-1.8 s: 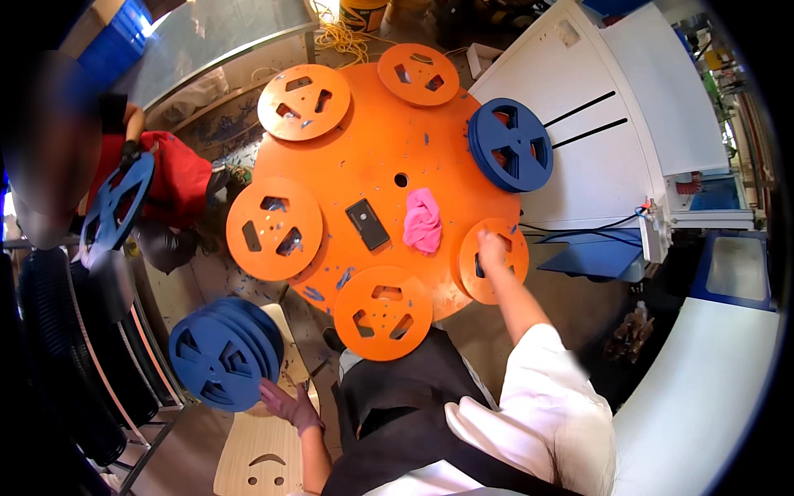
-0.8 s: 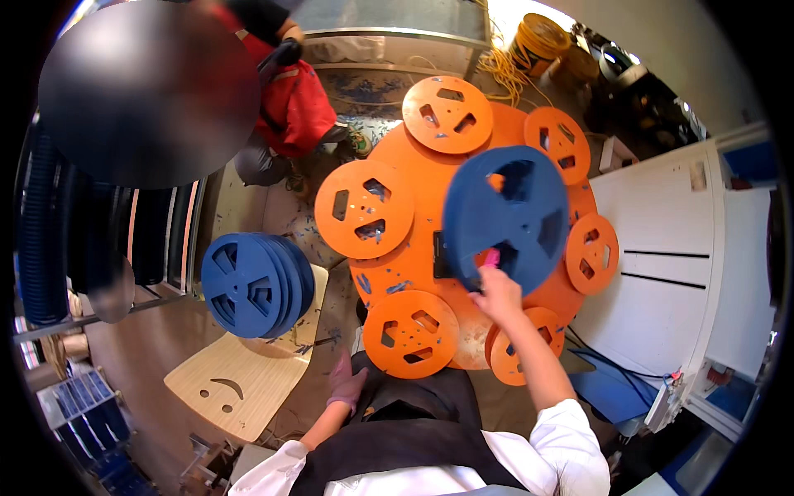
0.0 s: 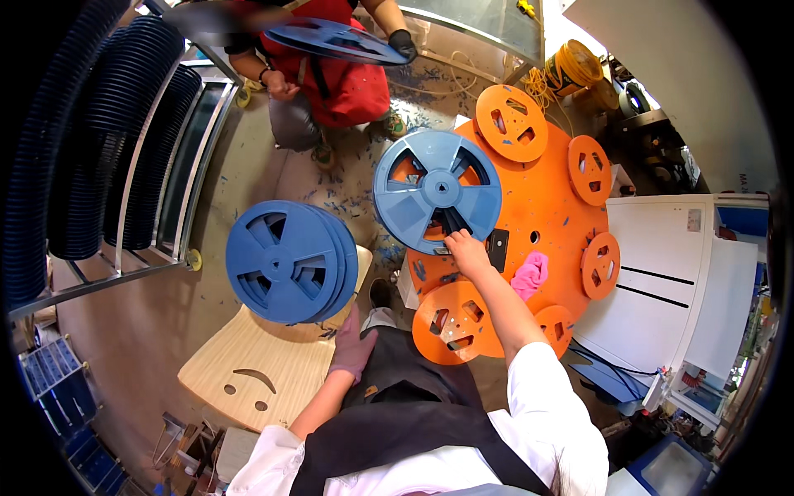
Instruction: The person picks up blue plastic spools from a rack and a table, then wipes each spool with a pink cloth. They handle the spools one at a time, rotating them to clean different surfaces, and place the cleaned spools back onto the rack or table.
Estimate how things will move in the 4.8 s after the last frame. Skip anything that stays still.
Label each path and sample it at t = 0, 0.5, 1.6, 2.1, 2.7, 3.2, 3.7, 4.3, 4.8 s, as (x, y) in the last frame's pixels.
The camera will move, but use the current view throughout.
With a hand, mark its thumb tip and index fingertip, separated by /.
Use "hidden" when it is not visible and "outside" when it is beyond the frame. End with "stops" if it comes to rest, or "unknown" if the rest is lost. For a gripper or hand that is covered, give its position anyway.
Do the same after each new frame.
blue plastic spool: (439, 188) (474, 229) (501, 326) (468, 390) (475, 405) (482, 412) (486, 427) (514, 440) (516, 455)
small trimming knife: hidden hidden (514, 364) (559, 339) (519, 360) (526, 370) (537, 372) (531, 344) (521, 309)
left hand: (375, 331)/(355, 303) (468, 253)/(431, 198) (487, 358)/(460, 286) (427, 384)/(485, 367) (439, 393)/(494, 385) (449, 404)/(498, 394) (452, 418)/(501, 400) (421, 425)/(503, 425) (438, 427)/(514, 439)
right hand: (454, 250)/(450, 243) (495, 302)/(493, 299) (485, 392)/(491, 387) (554, 347)/(558, 342) (536, 360)/(533, 361) (545, 373)/(543, 375) (550, 376)/(551, 379) (529, 298)/(522, 308) (529, 310)/(513, 316)

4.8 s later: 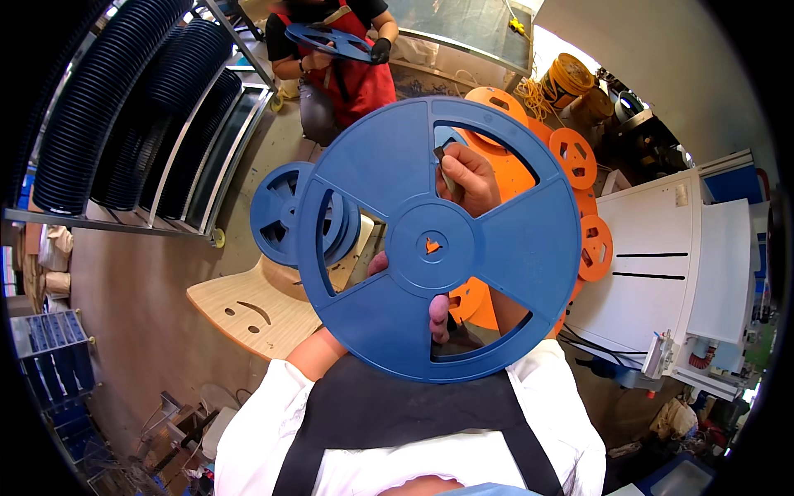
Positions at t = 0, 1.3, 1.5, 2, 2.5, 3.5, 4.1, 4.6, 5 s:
blue plastic spool: (435, 242) (257, 229) (276, 207) (293, 207) (295, 220) stops
blue plastic spool: (427, 162) (427, 162) (427, 162) (425, 165) (434, 155) (453, 212) (455, 222) (375, 222) (378, 224)
small trimming knife: (443, 161) (467, 273) (464, 261) (461, 224) (508, 212) (460, 272) (474, 246) (487, 221) (450, 247)
left hand: (381, 250)/(451, 269) (281, 234)/(288, 228) (292, 225)/(263, 217) (302, 236)/(273, 229) (397, 189)/(380, 161) (446, 247)/(417, 193) (438, 260)/(416, 198) (365, 246)/(411, 237) (363, 248)/(409, 240)
right hand: (447, 158)/(440, 171) (467, 256)/(464, 262) (455, 258)/(456, 262) (448, 216)/(454, 222) (487, 209)/(496, 211) (462, 261)/(465, 269) (458, 282)/(457, 269) (492, 228)/(496, 227) (470, 245)/(470, 245)

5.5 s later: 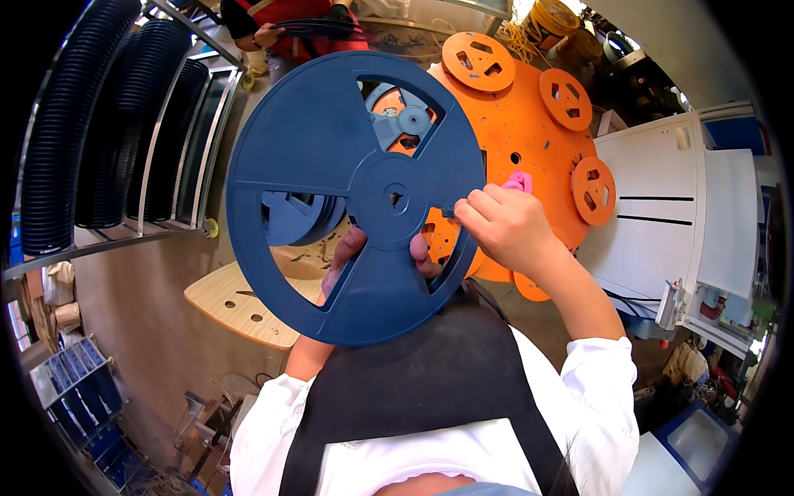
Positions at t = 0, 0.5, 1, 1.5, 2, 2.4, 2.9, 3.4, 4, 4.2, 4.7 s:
blue plastic spool: (367, 197) (367, 196) (363, 198) (362, 204) (363, 206) (365, 204) (424, 211) (430, 216) (422, 206) (386, 196) (349, 187)
small trimming knife: (450, 213) (480, 217) hidden hidden hidden (568, 191) (420, 117) (427, 149) (445, 139) (468, 158) (508, 193)
left hand: (363, 225)/(415, 206) (363, 227)/(406, 208) (359, 229)/(406, 212) (356, 229)/(408, 215) (348, 230)/(404, 217) (330, 233)/(394, 217) (367, 226)/(438, 239) (370, 229)/(438, 248) (370, 216)/(439, 223) (348, 204)/(412, 196) (317, 199)/(381, 187)
right hand: (471, 213)/(473, 212) (496, 223)/(494, 220) (481, 216)/(481, 214) (494, 224)/(496, 223) (482, 224)/(483, 224) (572, 179)/(568, 180) (421, 101)/(418, 110) (433, 148)/(435, 153) (454, 127)/(448, 137) (489, 173)/(482, 179) (515, 179)/(509, 182)

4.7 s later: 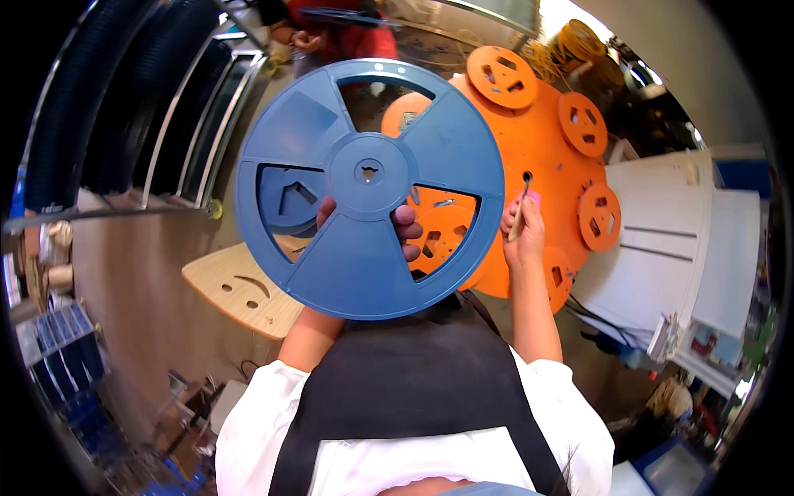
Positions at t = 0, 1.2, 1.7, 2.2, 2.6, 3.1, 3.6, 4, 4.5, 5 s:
blue plastic spool: (368, 184) (287, 174) (287, 176) (280, 179) (280, 179) (280, 179) (280, 179) (280, 179) hidden hidden
small trimming knife: (520, 211) (465, 256) (455, 222) (457, 190) stops
bunch of blue spools: (290, 198) (290, 198) (290, 198) (290, 198) (290, 198) (290, 198) (290, 198) (299, 188) (310, 196) (285, 205)
left hand: (334, 191)/(399, 188) (301, 191)/(270, 166) (296, 197)/(267, 171) (280, 237)/(244, 221) (254, 309)/(217, 293) (203, 348)/(183, 341) (175, 307)/(162, 293) (172, 247)/(171, 231) (169, 212)/(174, 194) (166, 188)/(171, 170)
right hand: (528, 198)/(522, 200) (467, 266)/(470, 260) (460, 222)/(458, 224) (437, 256)/(437, 257) (401, 236)/(400, 235) (265, 203)/(282, 182) (265, 205)/(272, 190) (270, 232)/(284, 216) (266, 224)/(290, 211) (247, 210)/(273, 208)

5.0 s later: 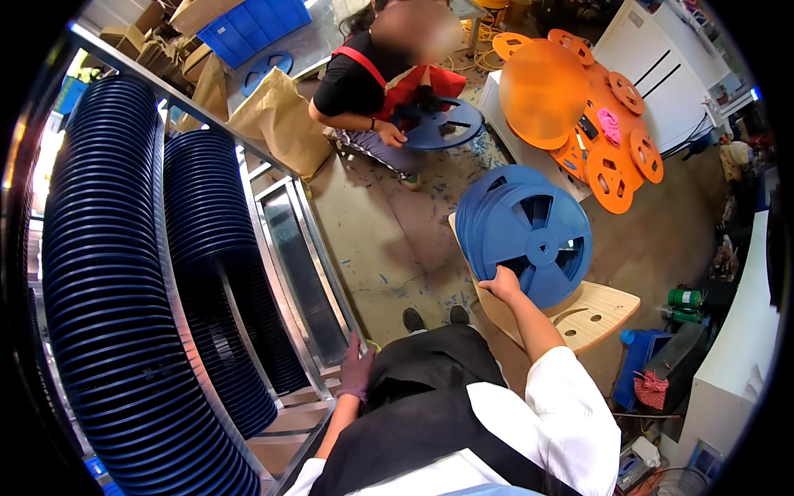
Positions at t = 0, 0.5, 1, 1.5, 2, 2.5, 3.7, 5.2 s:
bunch of blue spools: (527, 238) (460, 257) (324, 288) (317, 237) (344, 184) (384, 187) (380, 187) (284, 163)
bunch of blue spools: hidden hidden hidden hidden (285, 264) (276, 255) (277, 252) (286, 207)
left hand: (373, 350)/(353, 331) (362, 309)/(340, 290) (330, 342)/(315, 335) (303, 289)/(284, 287) (291, 269)/(328, 254) (258, 270)/(304, 251) (270, 267)/(304, 248) (300, 223)/(314, 216)
right hand: (479, 285)/(494, 264) (427, 327)/(427, 299) (365, 303)/(354, 287) (382, 241)/(365, 226) (366, 177)/(359, 185) (449, 158)/(429, 171) (396, 175)/(397, 182) (289, 190)/(298, 189)

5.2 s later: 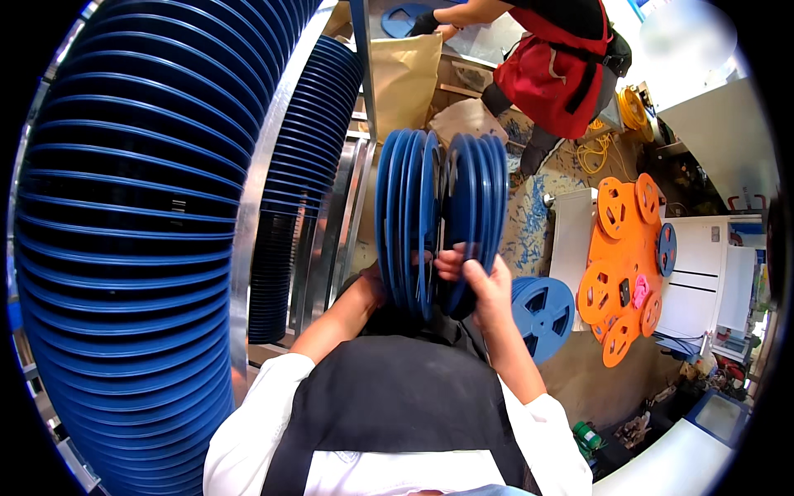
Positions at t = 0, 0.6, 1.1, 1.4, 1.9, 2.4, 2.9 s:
bunch of blue spools: (475, 221) (486, 161) (450, 185) (448, 197) (441, 235) (431, 266) (426, 262)
bunch of blue spools: (409, 223) (393, 203) (379, 294) (317, 263) (297, 255) (282, 244) (274, 223)
left hand: (421, 257)/(428, 250) (401, 223)/(427, 219) (383, 299)/(392, 284) (332, 253)/(321, 247) (310, 246)/(304, 240) (284, 233)/(283, 228) (259, 216)/(273, 196)
right hand: (470, 259)/(459, 244) (490, 153)/(480, 160) (450, 173)/(446, 183) (449, 184)/(443, 195) (450, 229)/(440, 235) (430, 266)/(423, 268) (425, 265)/(420, 268)

